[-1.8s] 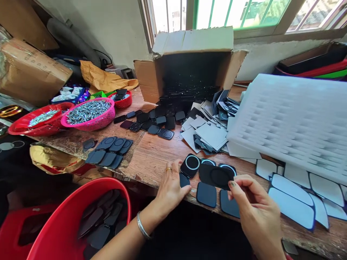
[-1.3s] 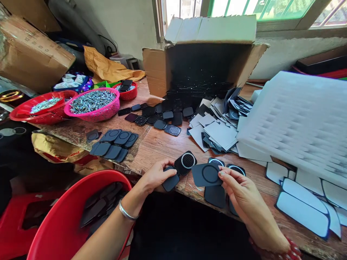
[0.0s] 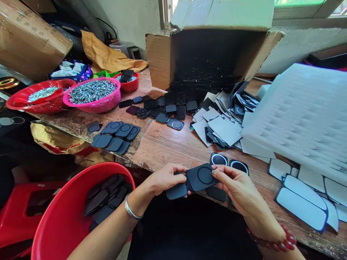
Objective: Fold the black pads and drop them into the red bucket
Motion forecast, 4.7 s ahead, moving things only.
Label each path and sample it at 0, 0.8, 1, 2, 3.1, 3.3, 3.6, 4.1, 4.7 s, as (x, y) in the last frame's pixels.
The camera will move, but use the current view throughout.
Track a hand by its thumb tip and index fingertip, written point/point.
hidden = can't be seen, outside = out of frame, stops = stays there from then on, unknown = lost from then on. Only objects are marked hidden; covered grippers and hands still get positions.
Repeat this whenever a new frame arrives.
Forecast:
left hand: (190, 182)/(198, 178) (192, 183)/(199, 178) (193, 181)/(200, 178) (191, 183)/(199, 180) (194, 180)/(199, 179) stops
right hand: (211, 169)/(212, 175) (210, 170)/(213, 177) (210, 170)/(214, 178) (212, 172)/(216, 180) (212, 173)/(215, 180) (213, 173)/(216, 181) (214, 173)/(216, 181) (213, 172)/(216, 181) (206, 175)/(217, 169)

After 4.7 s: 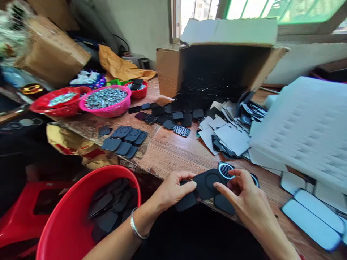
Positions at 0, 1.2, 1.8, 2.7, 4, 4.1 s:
black hinged pad: (194, 194) (135, 141) stops
black cover sticker with ring: (208, 183) (137, 134) stops
left hand: (201, 186)/(206, 186) (131, 136)/(128, 134) (212, 148)/(211, 144) (213, 175)/(217, 167) (202, 167)/(203, 158) (201, 171)/(202, 162)
right hand: (214, 183)/(224, 179) (216, 194)/(213, 201) (250, 207)/(245, 206) (243, 172)/(238, 163) (211, 163)/(213, 154) (210, 166)/(212, 150)

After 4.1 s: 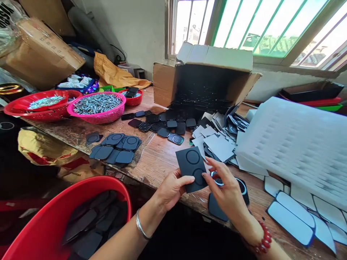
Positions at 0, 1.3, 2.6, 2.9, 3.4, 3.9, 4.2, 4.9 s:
black cover sticker with ring: (196, 179) (197, 218) hidden (199, 230) (249, 218) (242, 217) (237, 216) (227, 214)
black cover sticker with ring: (190, 158) (184, 157) (202, 195) (248, 207) outside outside outside (266, 201)
white sticker backing sheet with black border: (192, 169) (186, 167) (207, 216) (239, 221) (302, 231) (293, 216) (314, 214) (312, 219)
left hand: (198, 178)/(198, 170) (181, 161)/(185, 165) (207, 205)/(201, 208) (241, 216)/(234, 214) (295, 223)/(282, 216) (294, 232)/(295, 209) (322, 226)/(315, 213) (272, 213)/(258, 205)
right hand: (206, 173)/(206, 158) (220, 223)/(210, 228) (206, 199)/(201, 199) (252, 202)/(243, 207) outside outside outside (284, 234)/(288, 220)

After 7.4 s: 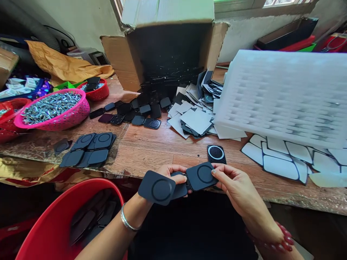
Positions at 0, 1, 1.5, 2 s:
black cover sticker with ring: (157, 188) (159, 192) (159, 193) (158, 198)

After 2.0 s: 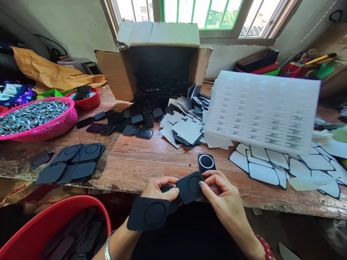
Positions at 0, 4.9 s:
black cover sticker with ring: (149, 214) outside
left hand: (184, 191)/(185, 188) (118, 230)/(115, 221)

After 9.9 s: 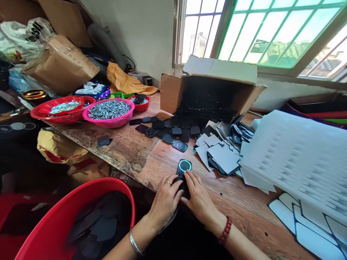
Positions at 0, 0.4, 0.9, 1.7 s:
black cover sticker with ring: (170, 221) (164, 222) (173, 216) (190, 205)
black sticker sheet with two rings: hidden hidden (220, 163) (213, 180)
left hand: (181, 191)/(185, 181) (175, 191)/(180, 180) (185, 186)/(188, 179) (222, 193)/(215, 182)
right hand: (185, 196)/(181, 173) (188, 187)/(186, 176) (222, 167)/(223, 167) (229, 189)/(226, 181)

